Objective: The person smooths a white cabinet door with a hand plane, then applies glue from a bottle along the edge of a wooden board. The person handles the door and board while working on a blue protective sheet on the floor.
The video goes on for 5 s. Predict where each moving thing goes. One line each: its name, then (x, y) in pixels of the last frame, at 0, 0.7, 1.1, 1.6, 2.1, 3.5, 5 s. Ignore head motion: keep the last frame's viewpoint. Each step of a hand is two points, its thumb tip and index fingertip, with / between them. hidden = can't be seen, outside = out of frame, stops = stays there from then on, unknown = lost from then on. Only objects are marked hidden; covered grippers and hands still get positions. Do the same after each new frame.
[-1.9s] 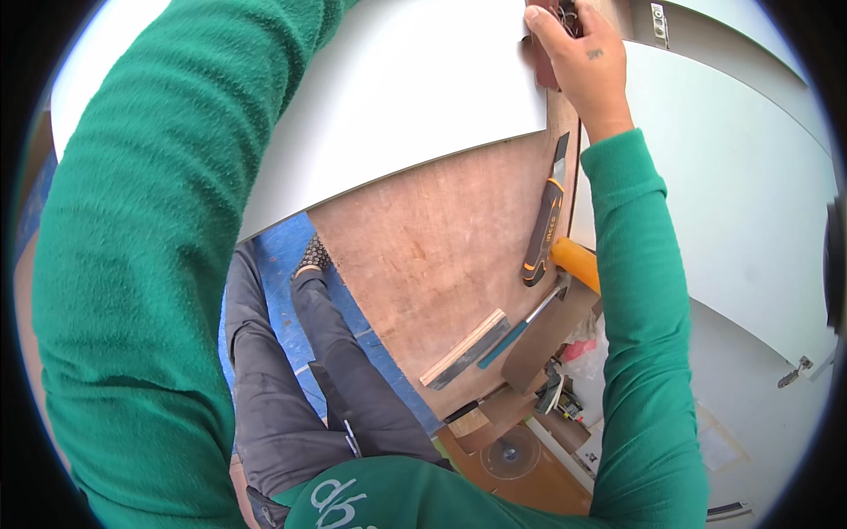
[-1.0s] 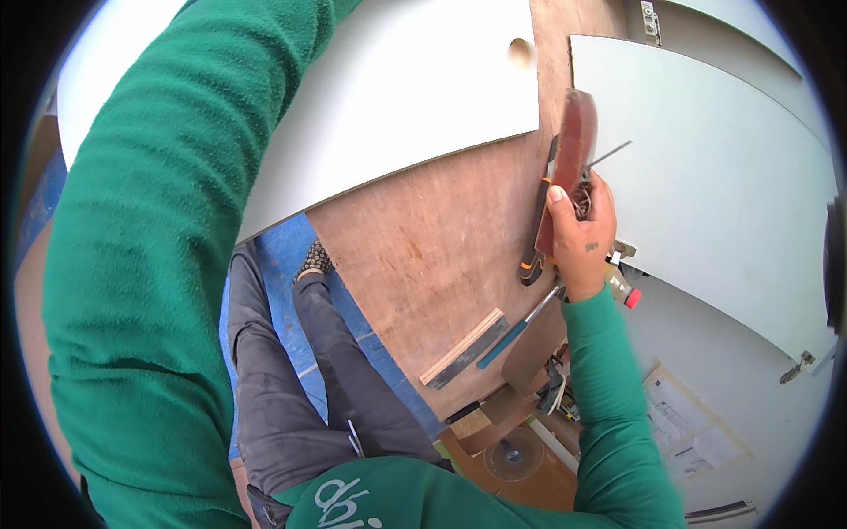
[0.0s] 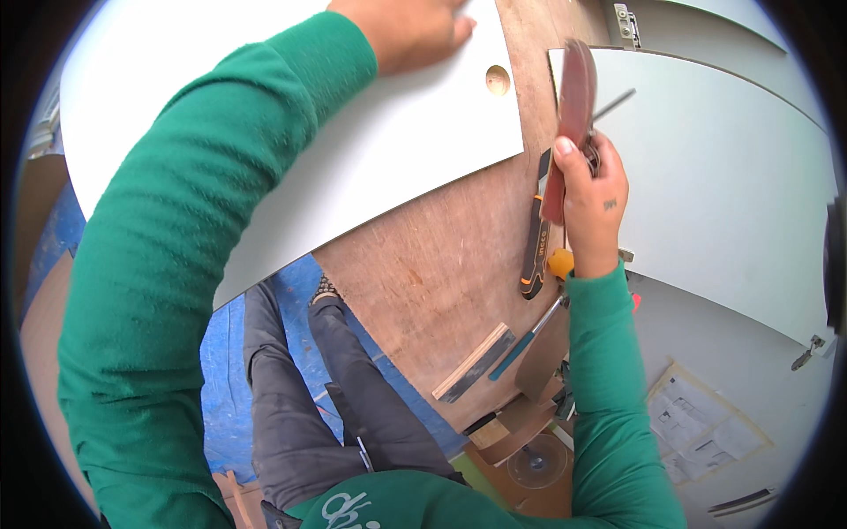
wooden hand plane: (570, 130) (503, 30) (519, 72) (529, 129) (536, 273) (488, 2) (550, 193)
left hand: (459, 14)/outside outside outside outside (477, 105)/(515, 66) outside outside
right hand: (561, 139)/(566, 131) outside (507, 58)/(520, 58) (516, 156)/(534, 134) (524, 292)/(530, 264) outside (536, 208)/(550, 185)

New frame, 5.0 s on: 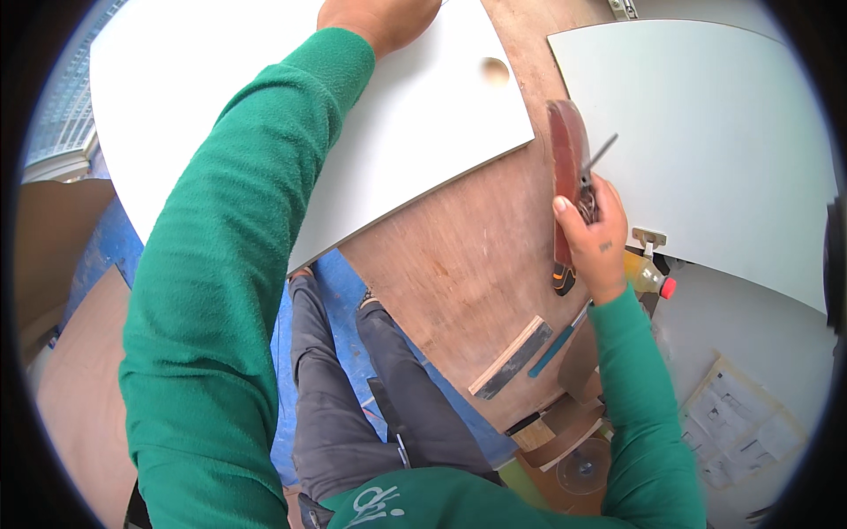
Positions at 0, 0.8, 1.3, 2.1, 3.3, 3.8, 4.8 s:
wooden hand plane: (570, 179) (525, 352) (516, 320) (310, 352) (277, 509) outside outside
left hand: outside (476, 198)/(515, 164) (453, 239)/(465, 183) (235, 354)/(327, 294) outside outside outside
right hand: (557, 195)/(571, 171) (526, 364)/(516, 351) (538, 333)/(498, 312) (366, 407)/(360, 389) outside outside outside

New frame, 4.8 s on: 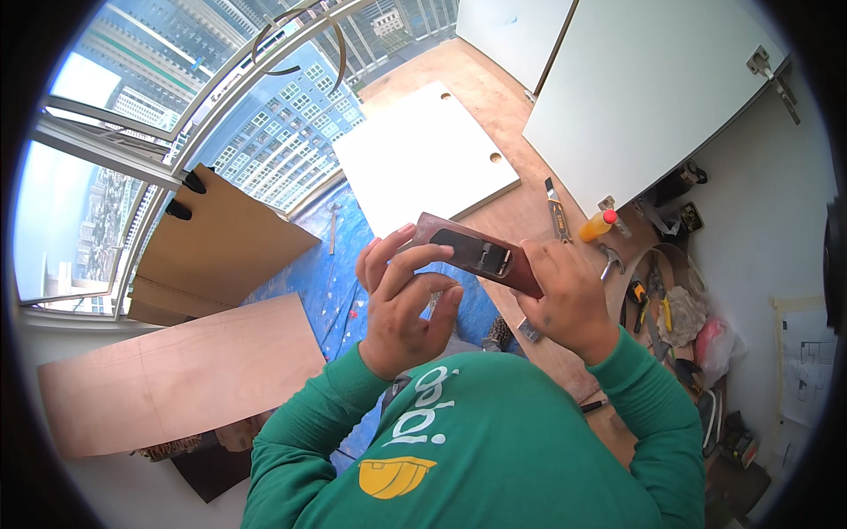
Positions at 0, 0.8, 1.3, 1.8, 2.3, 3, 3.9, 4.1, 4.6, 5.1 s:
wooden hand plane: (479, 255) (481, 291) (483, 267) (523, 250) (572, 149) (531, 194) (550, 203) stops
left hand: (449, 296)/(445, 295) (466, 299)/(476, 294) (358, 258)/(346, 238) (400, 302)/(395, 298) (393, 310)/(405, 292) (500, 264)/(524, 255) (496, 266)/(485, 235) (515, 272)/(525, 248) (522, 274)/(527, 257) (520, 258)/(529, 256)
right hand: (520, 286)/(526, 246) (510, 285)/(500, 251) (537, 288)/(539, 240) (554, 335)/(556, 275) (636, 296)/(511, 318) (594, 251)/(502, 288) (586, 280)/(520, 279) (579, 279)/(528, 272) (554, 286)/(533, 272) (554, 280)/(533, 273)

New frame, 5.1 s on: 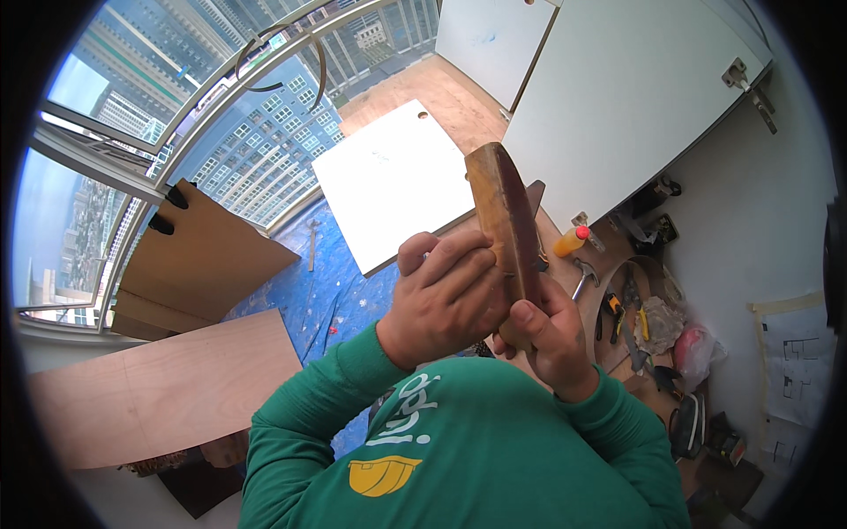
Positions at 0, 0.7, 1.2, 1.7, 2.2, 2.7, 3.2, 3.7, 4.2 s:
wooden hand plane: (506, 238) (506, 242) (616, 259) (593, 361) (575, 363) (564, 350) (430, 213) stops
left hand: (487, 281)/(495, 279) (493, 287)/(501, 268) (403, 314)/(392, 317) (400, 367)/(411, 368) outside/(650, 513) (300, 166)/(312, 167) (330, 183)/(334, 196) (339, 174)/(344, 181) (317, 156)/(324, 152)
right hand: (519, 302)/(500, 294) (529, 291)/(503, 290) (529, 307)/(521, 305) (546, 395)/(548, 396) (547, 393)/(554, 397) (554, 393)/(570, 396) (444, 309)/(448, 316) (436, 265)/(443, 272) (465, 159)/(487, 165)

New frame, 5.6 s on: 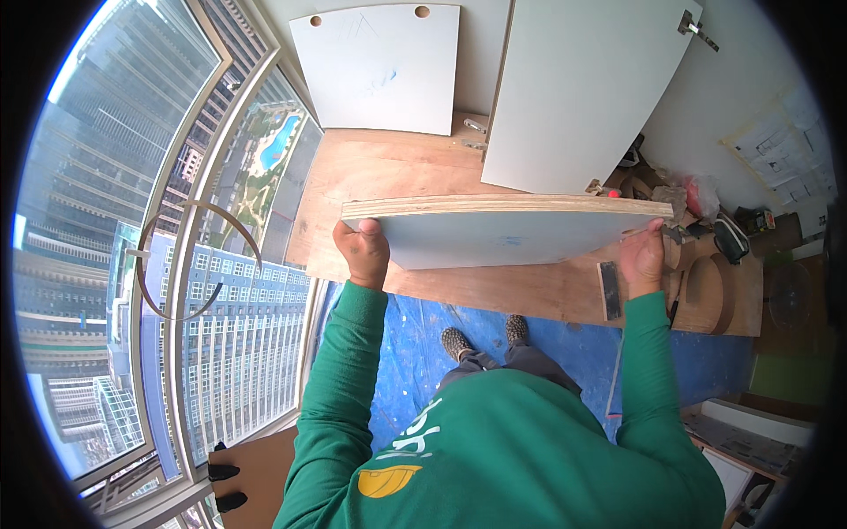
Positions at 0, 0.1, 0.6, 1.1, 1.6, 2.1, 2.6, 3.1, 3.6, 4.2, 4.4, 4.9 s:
white cabinet door with blue lettering: (503, 231) (506, 230) (511, 228) (512, 238) (473, 240) (474, 233) (501, 226) (531, 235) (539, 224) (540, 235) stops
yellow glue bottle with red cap: (613, 194) (613, 194) (613, 194) (613, 194) (613, 194) (589, 211) (635, 213) (745, 208) (742, 177) (726, 184) stops
left hand: (369, 220)/(374, 209) (380, 212)/(376, 205) (331, 190)/(369, 200) (485, 216)/(484, 172) (629, 241)/(661, 208) (607, 228)/(636, 190) (475, 221)/(489, 160) (408, 221)/(453, 181) (413, 201)/(476, 177) (411, 213)/(477, 187) stops
right hand: (661, 219)/(641, 202) (666, 215)/(648, 203) (673, 198)/(653, 202) (682, 199)/(640, 207) (631, 221)/(624, 222) (575, 210)/(588, 208) (640, 232)/(636, 206) (734, 222)/(740, 209) (730, 187)/(735, 181) (732, 182)/(726, 189) (729, 182)/(725, 189) (723, 180)/(721, 186)

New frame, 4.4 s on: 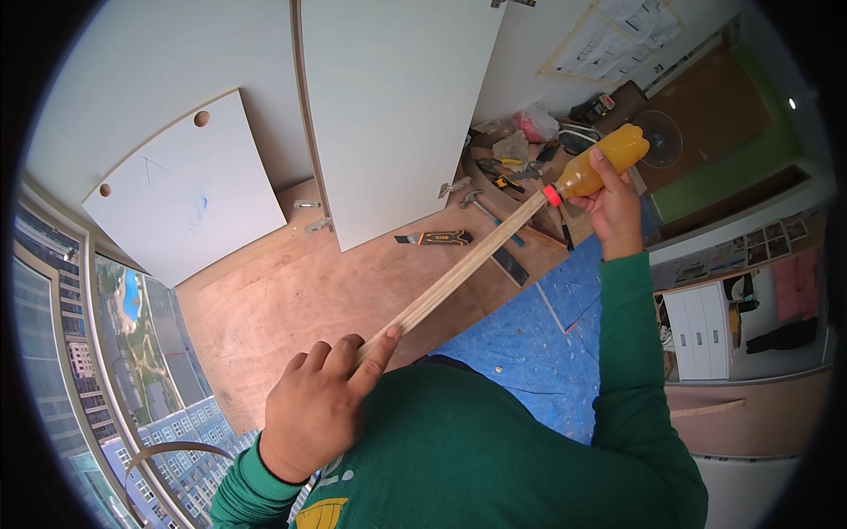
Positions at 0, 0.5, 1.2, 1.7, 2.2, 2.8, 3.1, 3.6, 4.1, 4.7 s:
yellow glue bottle with red cap: (601, 163) (595, 160) (594, 161) (588, 152) (583, 150) (612, 156) (583, 157) (576, 143) (587, 144) (588, 155)
right hand: (596, 150)/(589, 150) (588, 150)/(583, 149) (564, 170)/(572, 157) (558, 162)/(568, 153) (553, 160)/(564, 148) (582, 159)/(589, 153) (555, 165)/(565, 154) (546, 153)/(560, 141) (560, 152)/(574, 147) (563, 161)/(571, 154)

